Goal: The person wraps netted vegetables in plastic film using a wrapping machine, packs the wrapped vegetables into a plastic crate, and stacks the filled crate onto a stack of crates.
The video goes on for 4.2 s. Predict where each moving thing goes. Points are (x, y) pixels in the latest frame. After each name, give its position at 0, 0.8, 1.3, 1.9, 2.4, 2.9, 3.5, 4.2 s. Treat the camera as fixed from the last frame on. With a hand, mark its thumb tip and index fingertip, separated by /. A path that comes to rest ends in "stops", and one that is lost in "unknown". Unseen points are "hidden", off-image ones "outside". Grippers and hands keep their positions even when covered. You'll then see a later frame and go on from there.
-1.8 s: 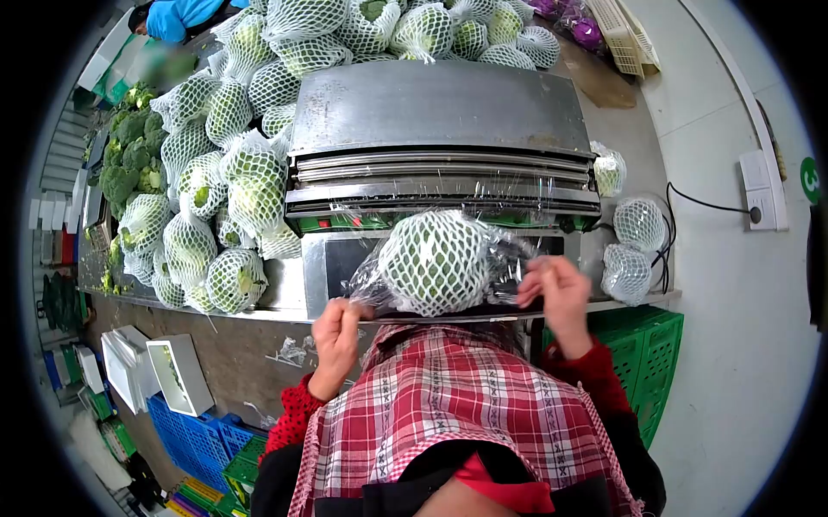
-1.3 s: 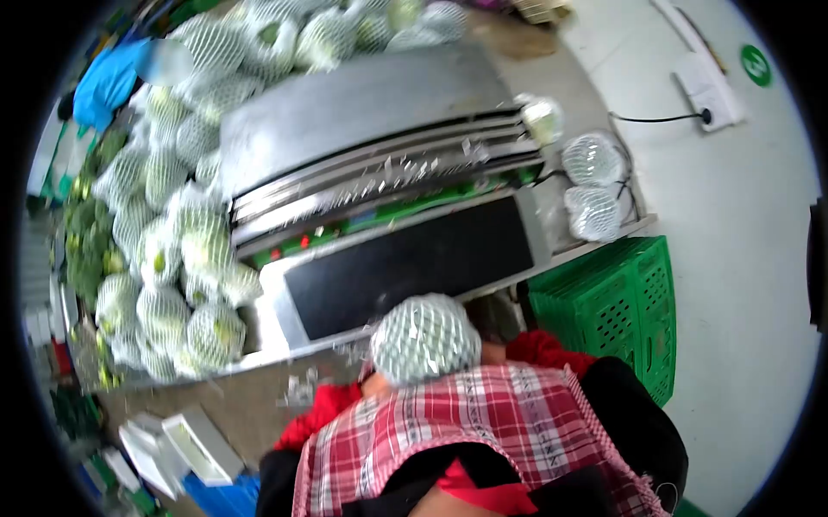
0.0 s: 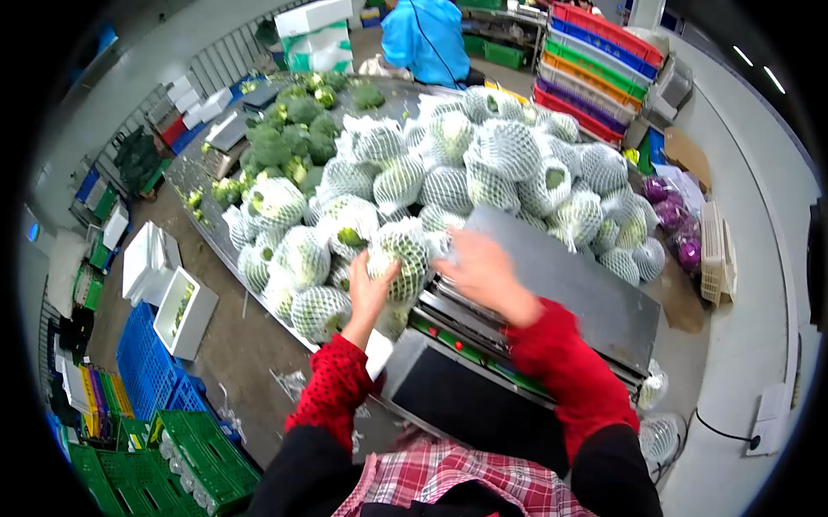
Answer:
broccoli in white foam net: (399, 258) (576, 289) (576, 289) (579, 286) (505, 415) (462, 458) (477, 490) hidden
left hand: (395, 265)/(363, 253) (532, 294)/(526, 266) (471, 325)/(461, 347) (550, 278)/(580, 259) (462, 403)/(477, 401) (408, 429)/(397, 435) (459, 492)/(494, 477) (605, 248)/(591, 208)
right hand: (443, 263)/(453, 232) (625, 308)/(629, 299) (644, 409)/(642, 427) (608, 309)/(615, 275) (552, 449)/(537, 448) (530, 483)/(520, 492) (532, 484)/(519, 468) (698, 330)/(709, 323)

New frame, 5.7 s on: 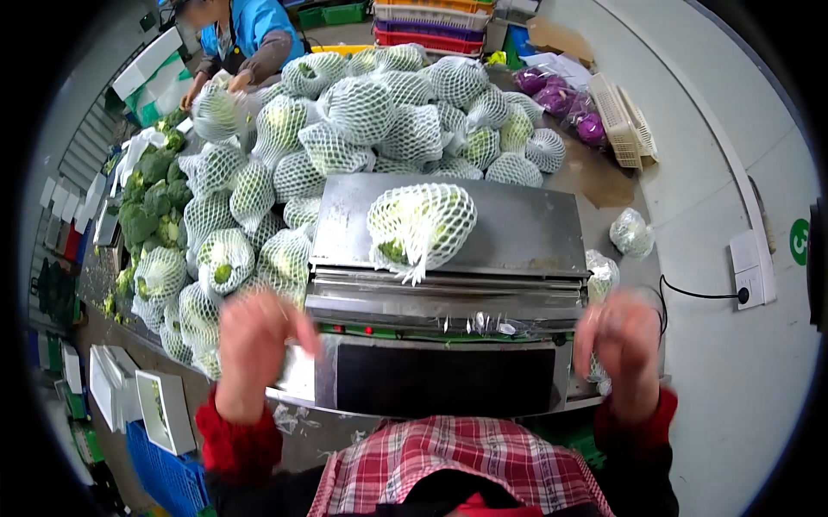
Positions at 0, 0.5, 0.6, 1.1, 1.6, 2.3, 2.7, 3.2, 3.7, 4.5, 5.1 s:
broccoli in white foam net: (422, 227) (445, 217) (447, 216) (444, 373) (425, 432) (452, 439) (654, 295) (625, 244) stops
broccoli in white foam net: (514, 173) (514, 173) (514, 173) (514, 173) (514, 173) (514, 173) (514, 173) (511, 178) (475, 188) (460, 213) (460, 213)
left hand: (277, 295)/(295, 325) (385, 204)/(413, 180) (404, 206)/(429, 184) (399, 385)/(405, 378) (348, 425)/(347, 441) (442, 479)/(468, 417) (532, 333)/(529, 319) (517, 157)/(488, 172) (458, 183)/(435, 166) (346, 302)/(348, 326) (413, 232)/(435, 223)
right hand: (611, 317)/(604, 335) (510, 223)/(499, 193) (506, 229)/(495, 194) (524, 379)/(504, 392) (526, 421)/(524, 425) (526, 425)/(487, 407) (683, 273)/(678, 270) (514, 171)/(519, 172) (513, 211)/(503, 196) (602, 295)/(598, 315) (500, 220)/(487, 189)

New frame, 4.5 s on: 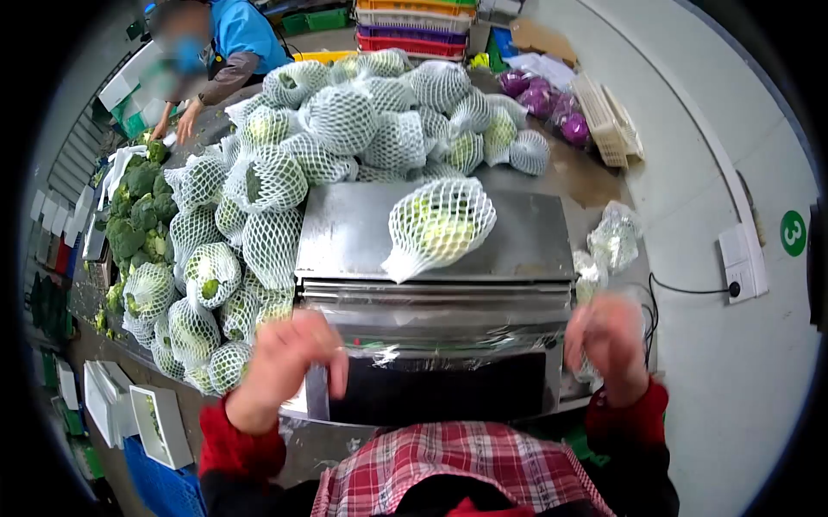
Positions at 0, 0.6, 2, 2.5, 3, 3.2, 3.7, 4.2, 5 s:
broccoli in white foam net: (441, 225) (442, 223) (476, 387) (459, 402) (492, 464) (489, 463) (557, 373) (640, 274) (640, 274)
broccoli in white foam net: (528, 151) (528, 151) (528, 151) (528, 151) (528, 151) (528, 151) (528, 151) (528, 150) (443, 221)
left hand: (330, 319)/(333, 343) (397, 242)/(419, 233) (473, 345)/(461, 353) (465, 379)/(463, 358) (492, 487)/(517, 444) (441, 429)/(430, 394) (582, 374)/(576, 315) (545, 262)/(537, 245) (448, 209)/(428, 195)
right hand: (589, 301)/(586, 321) (484, 226)/(470, 196) (545, 388)/(544, 391) (500, 401)/(509, 389) (458, 408)/(458, 400) (463, 437)/(443, 438) (626, 374)/(586, 345) (541, 182)/(546, 146) (483, 189)/(474, 191)

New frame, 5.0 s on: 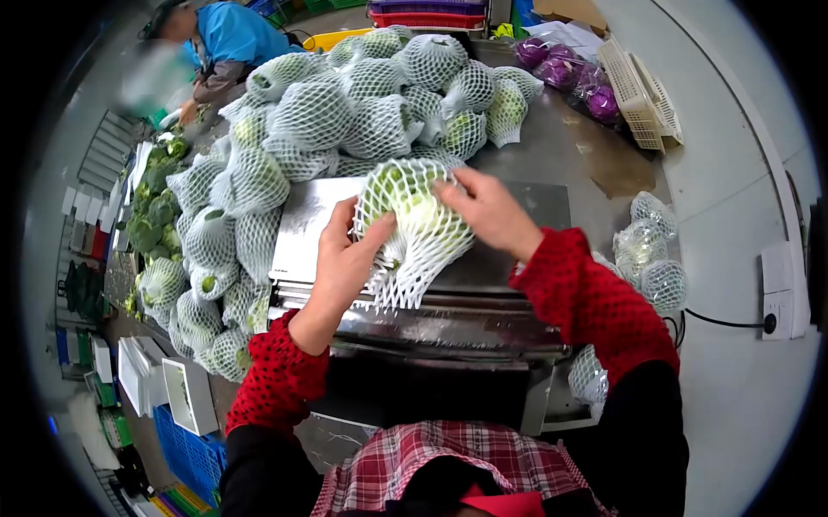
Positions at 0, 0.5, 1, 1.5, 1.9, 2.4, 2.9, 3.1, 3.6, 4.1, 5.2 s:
broccoli in white foam net: (414, 220) (401, 226) (401, 226) (403, 258) (391, 382) (400, 434) (387, 492) (403, 464) (686, 312) (686, 330) (686, 330)
broccoli in white foam net: (252, 181) (252, 181) (252, 181) (252, 181) (252, 181) (252, 181) (252, 181) (252, 181) (253, 177) (254, 203) (330, 269)
left hand: (390, 217)/(377, 198) (326, 304)/(303, 314) (327, 193)/(328, 202) (335, 263)/(352, 228) (331, 389)/(356, 385) (342, 419)/(341, 435) (387, 492)/(411, 470) (352, 492)/(392, 450) (254, 165)/(199, 158) (214, 214)/(211, 202) (195, 274)/(228, 288)
right hand: (437, 189)/(438, 189) (482, 330)/(511, 340) (470, 209)/(455, 202) (438, 289)/(440, 235) (470, 410)/(449, 422) (476, 441)/(474, 452) (401, 461)/(385, 445) (461, 470)/(451, 442) (709, 313)/(709, 309) (270, 210)/(285, 179) (572, 282)/(555, 302)

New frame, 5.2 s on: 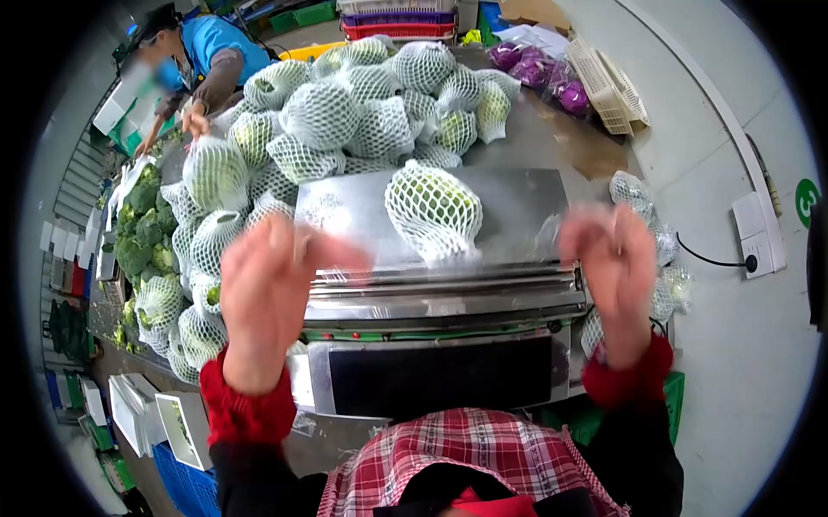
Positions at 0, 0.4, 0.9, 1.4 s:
broccoli in white foam net: (433, 211) (432, 215) (442, 369) (434, 422)
left hand: (275, 228)/(310, 245) (371, 222)/(409, 188) (409, 408)/(407, 371) (313, 434)/(329, 445)
right hand: (605, 213)/(596, 229) (480, 209)/(466, 185) (494, 380)/(486, 377) (550, 382)/(537, 396)

